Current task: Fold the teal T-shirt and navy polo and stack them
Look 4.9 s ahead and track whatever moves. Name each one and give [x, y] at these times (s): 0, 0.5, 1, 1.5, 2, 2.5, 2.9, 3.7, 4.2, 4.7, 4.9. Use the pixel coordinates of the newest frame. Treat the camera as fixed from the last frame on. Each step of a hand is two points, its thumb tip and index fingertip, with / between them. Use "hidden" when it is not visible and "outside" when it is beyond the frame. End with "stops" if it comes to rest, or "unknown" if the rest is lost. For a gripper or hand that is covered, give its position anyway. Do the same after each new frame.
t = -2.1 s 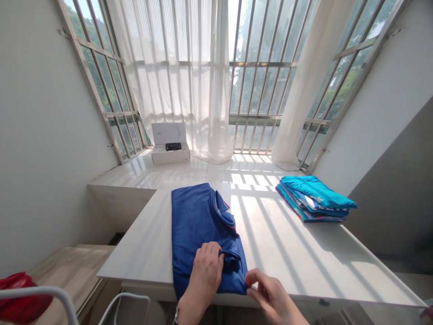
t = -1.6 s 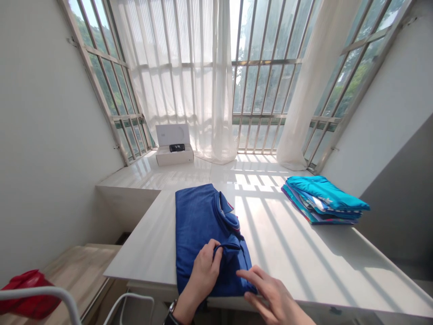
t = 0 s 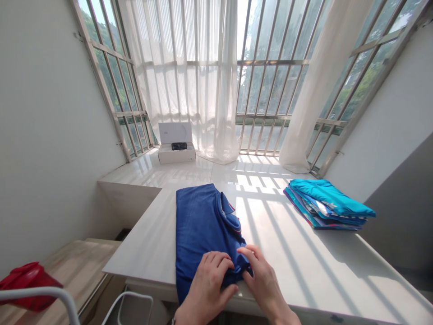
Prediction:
navy polo shirt: [206, 231] [207, 233] [209, 235] [212, 246] [210, 233] stops
left hand: [232, 284]/[235, 274] [222, 288]/[235, 269] [224, 293]/[234, 268] [186, 307]/[203, 282] [186, 250]/[185, 252] [184, 244]/[179, 253] [187, 244]/[194, 236] [192, 241]/[192, 243] [192, 246]/[194, 246] [192, 247]/[194, 251] [190, 249]/[193, 252]
right hand: [250, 269]/[237, 253] [253, 270]/[243, 273] [229, 283]/[222, 258] [246, 303]/[227, 274] [232, 245]/[236, 254] [236, 238]/[238, 236] [236, 234]/[235, 240] [236, 236]/[232, 234] stops

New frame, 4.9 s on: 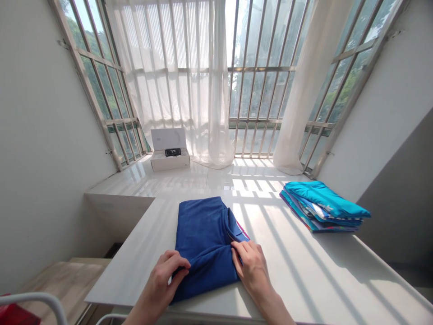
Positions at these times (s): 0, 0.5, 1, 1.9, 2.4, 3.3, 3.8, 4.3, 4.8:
navy polo shirt: [207, 246] [207, 246] [208, 245] [209, 246] [221, 254] [221, 244] [234, 254] [238, 261] [235, 249]
left hand: [185, 267]/[188, 270] [188, 262]/[187, 262] [183, 255]/[184, 257] [185, 256]/[189, 257] [218, 287]/[224, 280] outside/[236, 288] [212, 308]/[217, 271] [213, 304]/[227, 295] [215, 249]/[210, 253]
right hand: [236, 247]/[230, 245] [237, 247]/[230, 246] [237, 246]/[232, 247] [236, 246]/[234, 254] [236, 283]/[238, 264] [259, 234]/[247, 224] outside/[243, 294] [288, 311]/[270, 296] [261, 252]/[261, 258]

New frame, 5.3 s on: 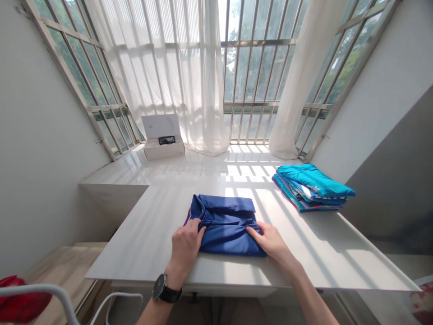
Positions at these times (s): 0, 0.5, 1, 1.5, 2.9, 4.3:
navy polo shirt: [225, 225] [227, 218] [220, 219] [211, 228] [221, 233] [222, 221]
left hand: [201, 226]/[200, 224] [230, 232]/[222, 219] [220, 209]/[215, 199] [224, 213]/[221, 203] [224, 232]/[234, 216] [232, 219]/[230, 206]
right hand: [247, 225]/[251, 235] [246, 223]/[247, 225] [227, 199]/[228, 205] [224, 213]/[225, 216] [234, 194]/[239, 202] [234, 198]/[242, 204]

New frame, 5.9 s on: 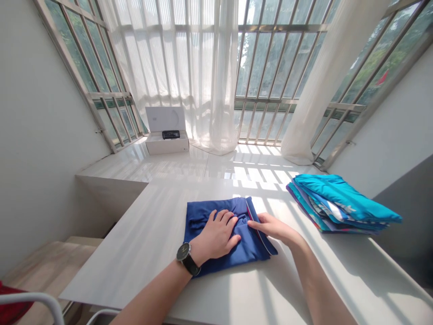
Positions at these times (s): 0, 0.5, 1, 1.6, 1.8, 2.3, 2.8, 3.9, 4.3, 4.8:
navy polo shirt: [229, 236] [229, 237] [228, 236] [226, 233] [234, 223] [237, 221] stops
left hand: [241, 237]/[240, 220] [241, 237]/[240, 220] [241, 238]/[240, 220] [214, 241]/[214, 224] [209, 235]/[205, 225] [213, 221]/[209, 222] [210, 218]/[205, 221] [216, 201]/[214, 195] [215, 202]/[212, 199] [207, 215]/[208, 210]
right hand: [245, 223]/[249, 230] [256, 233]/[261, 236] [254, 216]/[255, 205] [232, 220]/[237, 203] [241, 215]/[245, 200] [234, 224]/[237, 224] [245, 218]/[250, 220] [243, 215]/[239, 216] [243, 213]/[240, 210] [249, 212]/[242, 209]

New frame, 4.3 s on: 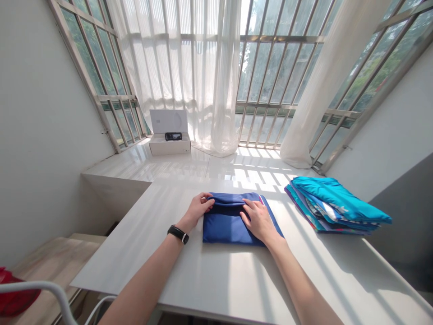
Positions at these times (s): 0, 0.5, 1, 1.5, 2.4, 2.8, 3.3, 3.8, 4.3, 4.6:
left hand: [216, 201]/[213, 198] [208, 213]/[209, 208] [207, 213]/[210, 211] [207, 214]/[209, 212] [223, 217]/[218, 200] [224, 216]/[225, 210] [218, 207]/[222, 209] [218, 208]/[220, 213] [220, 210]/[222, 213] [226, 213]/[222, 213]
right hand: [242, 212]/[240, 209] [248, 211]/[241, 208] [259, 216]/[253, 214] [260, 215]/[257, 215] [243, 211]/[253, 200] [243, 210]/[252, 199] [245, 201]/[248, 196] [239, 209]/[237, 211] stops

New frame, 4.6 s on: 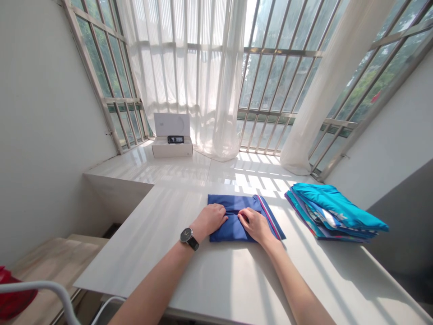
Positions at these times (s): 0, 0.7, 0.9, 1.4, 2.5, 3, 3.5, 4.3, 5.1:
left hand: [228, 217]/[224, 216] [227, 214]/[223, 215] [228, 219]/[222, 217] [227, 220]/[223, 218] [226, 216]/[220, 219] [224, 216]/[219, 218] [225, 218]/[218, 219] [221, 212]/[219, 213] [217, 212]/[218, 212]
right hand: [240, 214]/[238, 216] [237, 217]/[242, 218] [238, 217]/[240, 217] [239, 219]/[245, 224] [247, 216]/[252, 219] [251, 213]/[252, 215] [253, 218]/[259, 221] [256, 211]/[258, 217] [253, 212]/[254, 214]

